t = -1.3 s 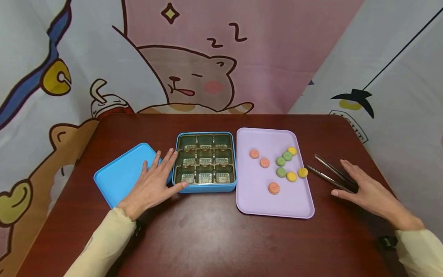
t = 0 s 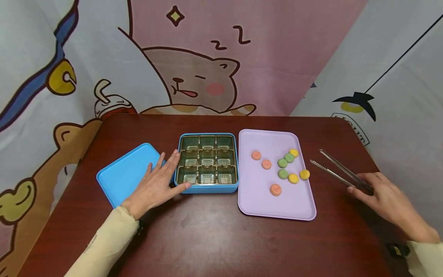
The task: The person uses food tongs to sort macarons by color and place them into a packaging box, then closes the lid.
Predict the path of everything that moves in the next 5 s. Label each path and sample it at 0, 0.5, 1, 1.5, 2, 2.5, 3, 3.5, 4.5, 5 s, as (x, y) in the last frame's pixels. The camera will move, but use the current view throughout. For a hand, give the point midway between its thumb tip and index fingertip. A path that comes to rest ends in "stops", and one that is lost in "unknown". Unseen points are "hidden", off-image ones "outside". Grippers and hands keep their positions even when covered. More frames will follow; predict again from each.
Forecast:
metal food tongs: (345, 175) (336, 181) (324, 197) (313, 197) (313, 197) (315, 199) (302, 200) (279, 198) (239, 181) (224, 176)
pink macaron: (276, 189) (276, 189) (276, 189) (276, 189) (276, 189) (277, 189) (273, 183) (254, 178) (208, 175) (194, 172)
right hand: (360, 185) (347, 190) (331, 202) (325, 204) (324, 203) (325, 202) (323, 198) (306, 190) (256, 180) (240, 176)

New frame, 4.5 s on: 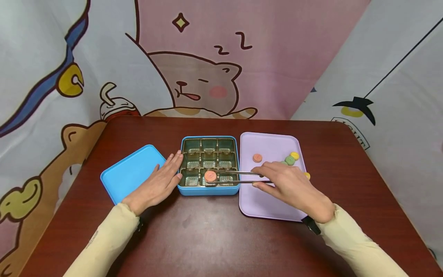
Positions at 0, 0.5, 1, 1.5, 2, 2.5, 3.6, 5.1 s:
metal food tongs: (242, 177) (227, 174) (220, 174) (221, 174) (243, 158) (276, 154) (285, 161) (284, 160)
pink macaron: (210, 176) (196, 173) (192, 176) (194, 180) stops
right hand: (258, 181) (241, 177) (234, 176) (236, 175) (260, 166) (295, 164) (304, 171) (303, 170)

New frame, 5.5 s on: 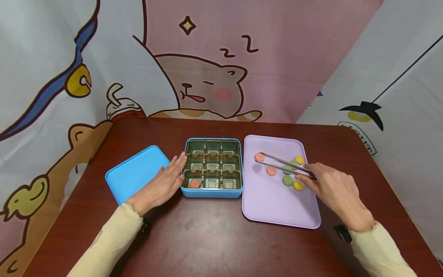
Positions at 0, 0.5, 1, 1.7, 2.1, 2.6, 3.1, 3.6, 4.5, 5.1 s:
metal food tongs: (287, 165) (283, 165) (267, 166) (236, 162) (227, 161) (223, 160) (222, 161) (232, 155) (287, 158) (303, 174)
pink macaron: (260, 157) (254, 158) (238, 159) (207, 160) (199, 160) (196, 161) (196, 166) stops
right hand: (307, 176) (304, 177) (288, 176) (255, 169) (243, 164) (241, 165) (238, 165) (252, 162) (307, 169) (322, 185)

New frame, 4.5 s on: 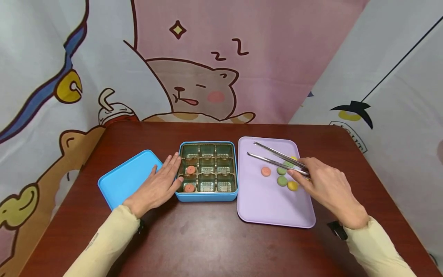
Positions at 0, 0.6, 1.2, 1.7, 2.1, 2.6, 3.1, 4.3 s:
metal food tongs: (280, 158) (296, 174) (293, 177) (292, 180) (291, 180) (289, 177) (282, 171) (255, 158)
pink macaron: (266, 172) (266, 172) (266, 172) (264, 174) (264, 173) (261, 170) (254, 163) (225, 152)
right hand: (300, 169) (315, 184) (313, 187) (311, 190) (310, 190) (307, 185) (301, 179) (275, 165)

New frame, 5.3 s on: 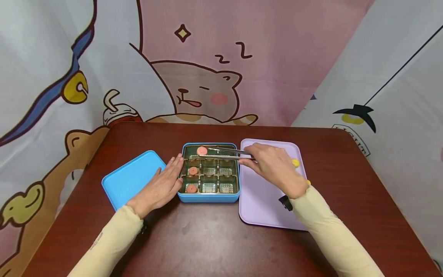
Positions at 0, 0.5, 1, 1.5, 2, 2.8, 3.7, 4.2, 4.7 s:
metal food tongs: (230, 154) (223, 151) (219, 151) (218, 151) (224, 150) (267, 154) (311, 167) (321, 177) (321, 178)
pink macaron: (202, 151) (196, 150) (194, 151) (193, 158) stops
right hand: (248, 160) (238, 155) (234, 156) (234, 157) (242, 156) (288, 165) (329, 179) (340, 188) (339, 190)

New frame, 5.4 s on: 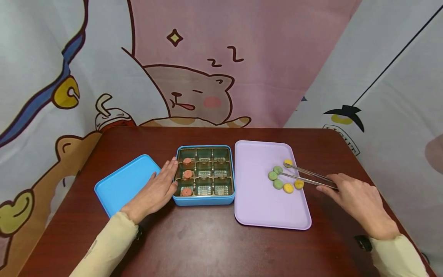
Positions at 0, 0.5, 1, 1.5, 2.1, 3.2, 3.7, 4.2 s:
metal food tongs: (311, 177) (307, 176) (306, 176) (305, 175) (300, 173) (281, 174) (269, 176) (254, 180)
green macaron: (278, 170) (278, 169) (278, 168) (278, 166) (272, 165) (251, 165) (240, 169) (225, 175)
right hand: (330, 187) (326, 185) (324, 186) (325, 183) (318, 183) (302, 183) (290, 185) (274, 186)

